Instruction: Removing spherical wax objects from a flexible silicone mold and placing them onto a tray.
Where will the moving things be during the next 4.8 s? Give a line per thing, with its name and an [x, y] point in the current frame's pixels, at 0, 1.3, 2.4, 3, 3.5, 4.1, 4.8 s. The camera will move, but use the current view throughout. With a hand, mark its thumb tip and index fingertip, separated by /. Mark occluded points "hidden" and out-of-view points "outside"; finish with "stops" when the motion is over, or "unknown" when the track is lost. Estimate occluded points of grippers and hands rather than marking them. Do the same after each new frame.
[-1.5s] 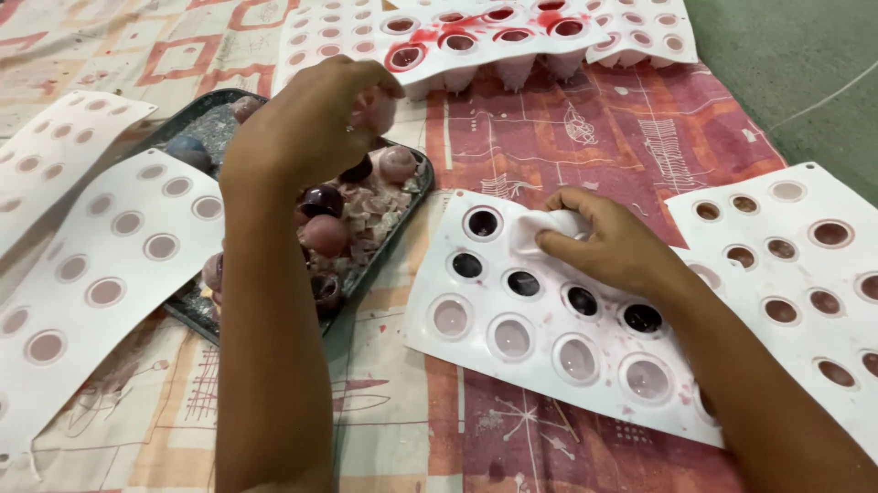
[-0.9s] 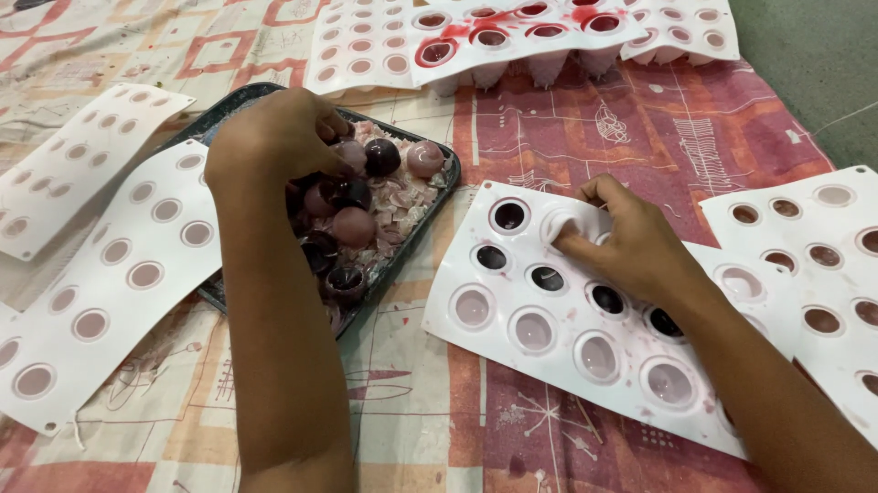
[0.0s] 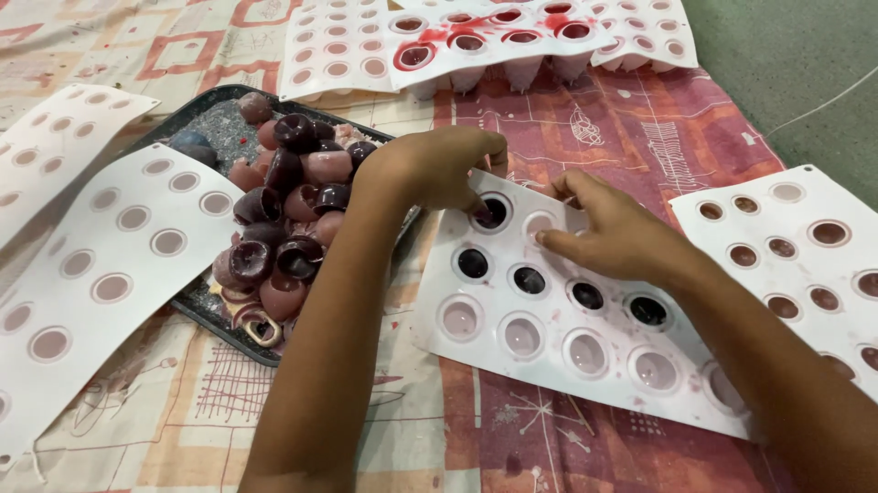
white silicone mold with pink stains: [587, 299] [586, 286] stops
dark purple wax ball: [491, 212] [513, 187] [505, 185] [496, 173] [564, 167] [563, 177] [560, 181]
left hand: [473, 215]/[492, 173] [511, 147]/[495, 146] [508, 153]/[508, 160] [481, 159]/[477, 174] [513, 170]/[505, 175] [487, 187]/[484, 158] [486, 210]/[493, 171]
right hand: [541, 233]/[559, 195] [510, 224]/[516, 193] [508, 221]/[496, 187] [487, 224]/[515, 128] [570, 151]/[570, 141] [564, 156]/[566, 148] [556, 164]/[558, 156]

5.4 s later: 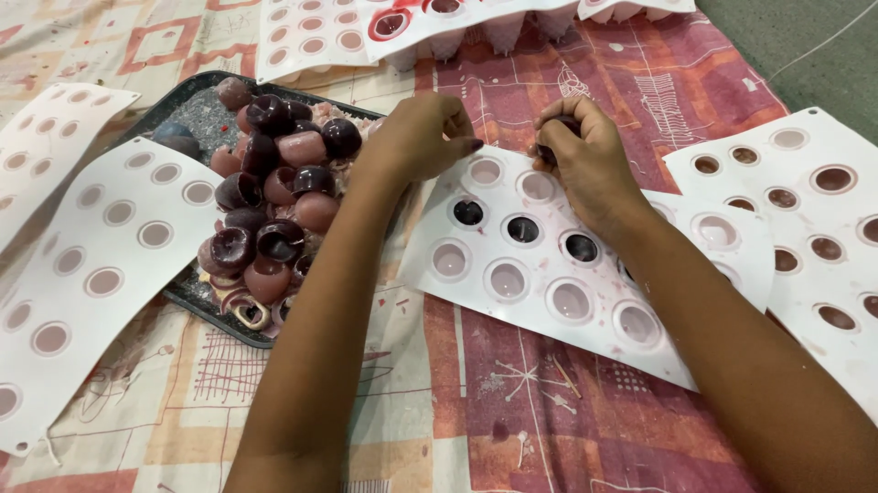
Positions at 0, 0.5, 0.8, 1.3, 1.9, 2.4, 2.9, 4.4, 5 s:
dark purple wax ball: [551, 142] [554, 144] [552, 143] [553, 146] [553, 145] [551, 147] [550, 145] hidden [209, 141]
left hand: [474, 147]/[464, 138] [486, 170]/[472, 158] [461, 151]/[457, 138] [468, 212]/[469, 192] [461, 191]/[471, 180] [454, 195]/[455, 181] [442, 183]/[440, 177] [192, 87]/[178, 67] [548, 196]/[541, 141]
right hand: [543, 128]/[542, 121] [543, 134]/[542, 124] [542, 134]/[540, 126] [541, 136]/[540, 128] [540, 136]/[537, 129] [539, 136]/[536, 129] [540, 135]/[537, 127] [534, 131]/[539, 102] [626, 81]/[623, 76]

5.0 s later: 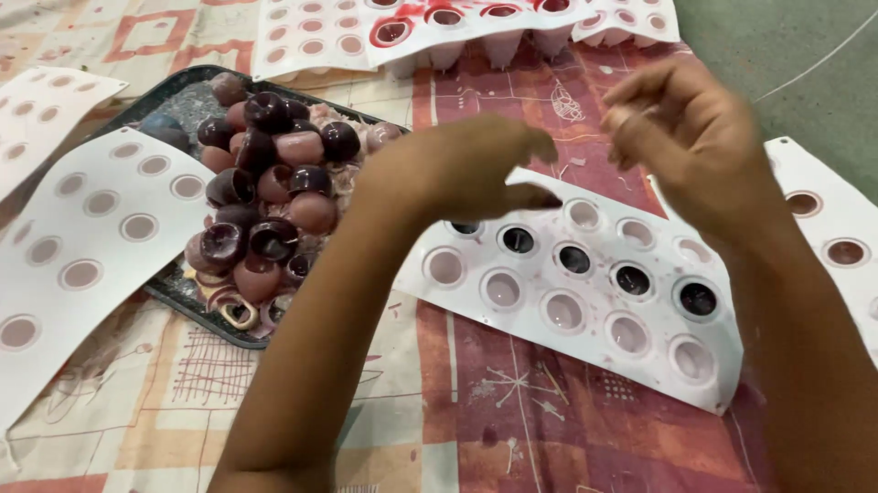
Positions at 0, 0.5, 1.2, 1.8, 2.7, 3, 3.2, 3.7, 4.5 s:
white silicone mold with pink stains: [573, 263] [573, 263] [569, 244] [538, 204] [529, 219] [524, 236] [518, 236] [514, 249] [513, 250]
dark purple wax ball: [697, 297] [697, 297] hidden hidden hidden [611, 206] [590, 209] [348, 140] [370, 152]
left hand: [553, 200]/[549, 149] [599, 357]/[606, 281] [617, 314]/[667, 247] [577, 223]/[615, 162] [605, 281]/[629, 160] [617, 234]/[626, 177] [616, 245]/[607, 203] [371, 159]/[344, 119] [370, 136]/[371, 128]
right hand: [633, 98]/[629, 93] [740, 301]/[717, 272] [711, 305]/[682, 262] [626, 206]/[648, 160] [594, 253]/[618, 221] [610, 252]/[635, 245] [596, 259]/[627, 245] [608, 255]/[621, 241] [608, 251]/[626, 242]

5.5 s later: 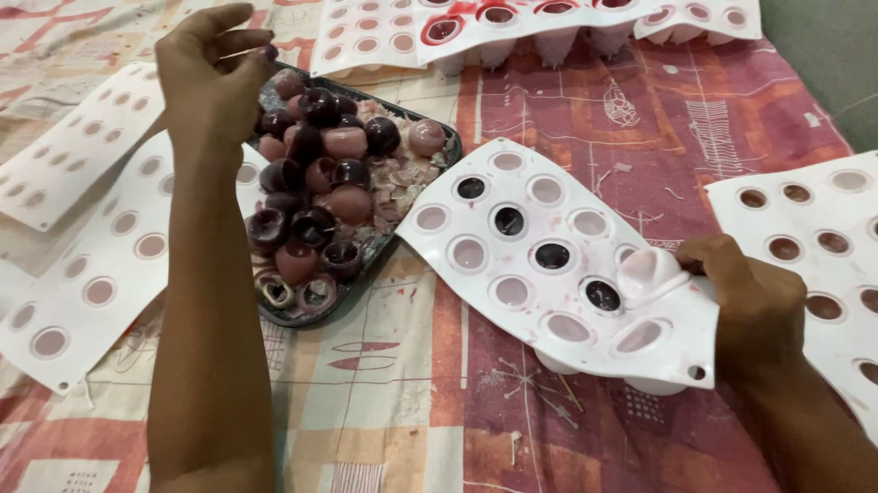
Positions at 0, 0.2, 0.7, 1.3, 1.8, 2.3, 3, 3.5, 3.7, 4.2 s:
white silicone mold with pink stains: [553, 260] [552, 265] [558, 266] [547, 264] [542, 261] [547, 257] [549, 267] [547, 278] stops
dark purple wax ball: [264, 125] [238, 120] stops
dark purple wax ball: [602, 294] [602, 294] [602, 294] [604, 274] [605, 257] [615, 237] [603, 253] [597, 262] [599, 265] [603, 276]
left hand: [255, 44]/[234, 6] [501, 177]/[494, 104] [571, 342]/[603, 276] [597, 350]/[588, 292] [567, 291]/[589, 258] [573, 271]/[591, 215] [563, 313]/[587, 215] [582, 290]/[600, 240] [589, 301]/[605, 250] [596, 314]/[600, 253]
right hand: [666, 266]/[689, 250] [671, 299]/[672, 244] [690, 373]/[669, 333] [653, 343]/[622, 291] [623, 275]/[621, 250] [621, 259]/[652, 249] [617, 282]/[646, 282] [615, 294]/[645, 294] [607, 289]/[642, 287] [626, 296]/[646, 281]

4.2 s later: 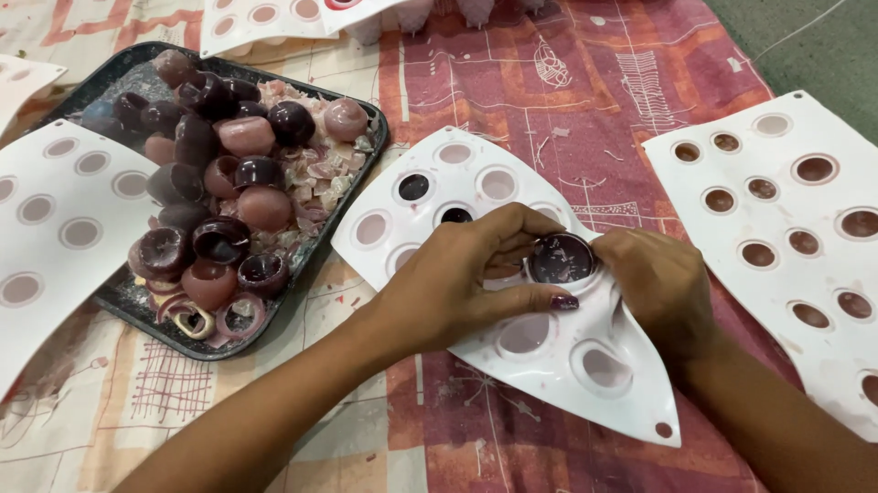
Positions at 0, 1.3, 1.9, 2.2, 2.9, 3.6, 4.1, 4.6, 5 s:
white silicone mold with pink stains: [508, 267] [509, 270] [497, 305] [491, 308] [506, 302] [509, 298] stops
dark purple wax ball: [560, 259] [534, 250] [144, 68] [82, 140] [138, 152] stops
dark purple wax ball: [413, 186] [413, 186] [413, 186] [413, 186] [413, 186] [413, 186] [413, 186] [392, 211] [402, 217]
left hand: [555, 305]/[554, 233] [535, 253]/[529, 232] [130, 65]/[131, 48] [64, 127]/[63, 108] [463, 432]/[480, 251] [445, 391]/[496, 253] [446, 402]/[475, 233] [407, 195]/[388, 166] [422, 184]/[409, 151]
right hand: [586, 274]/[606, 258] [563, 284]/[581, 266] [609, 272]/[612, 242] [652, 265]/[646, 232] [623, 359]/[572, 311] [664, 341]/[568, 315] [739, 405]/[575, 321] [564, 321]/[529, 179] [553, 348]/[576, 176]

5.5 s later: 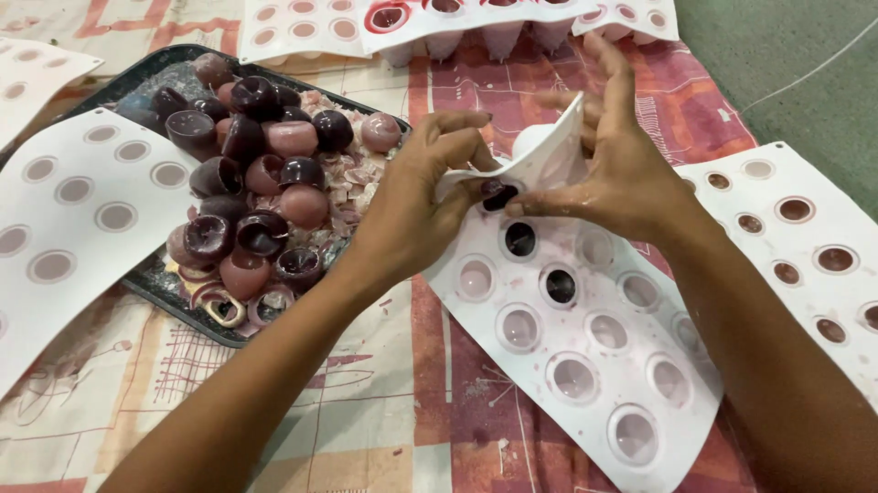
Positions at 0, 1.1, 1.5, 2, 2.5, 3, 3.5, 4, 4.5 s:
white silicone mold with pink stains: [565, 294] [573, 301] [567, 301] [563, 304] [562, 307] [559, 308] [555, 311] stops
dark purple wax ball: [499, 197] [508, 221] [504, 219] [498, 223] [499, 225] [503, 229] stops
left hand: [476, 190]/[483, 169] [495, 222]/[489, 186] [489, 213]/[479, 205] [482, 201]/[486, 203] [486, 189]/[487, 224] [484, 187]/[494, 227] stops
right hand: [515, 214]/[593, 34] [503, 250]/[496, 218] [522, 242]/[503, 210] [534, 236]/[499, 209] [530, 236]/[512, 214] [524, 233]/[510, 216] [516, 235]/[499, 211] [516, 239]/[504, 225] [516, 236]/[508, 226]

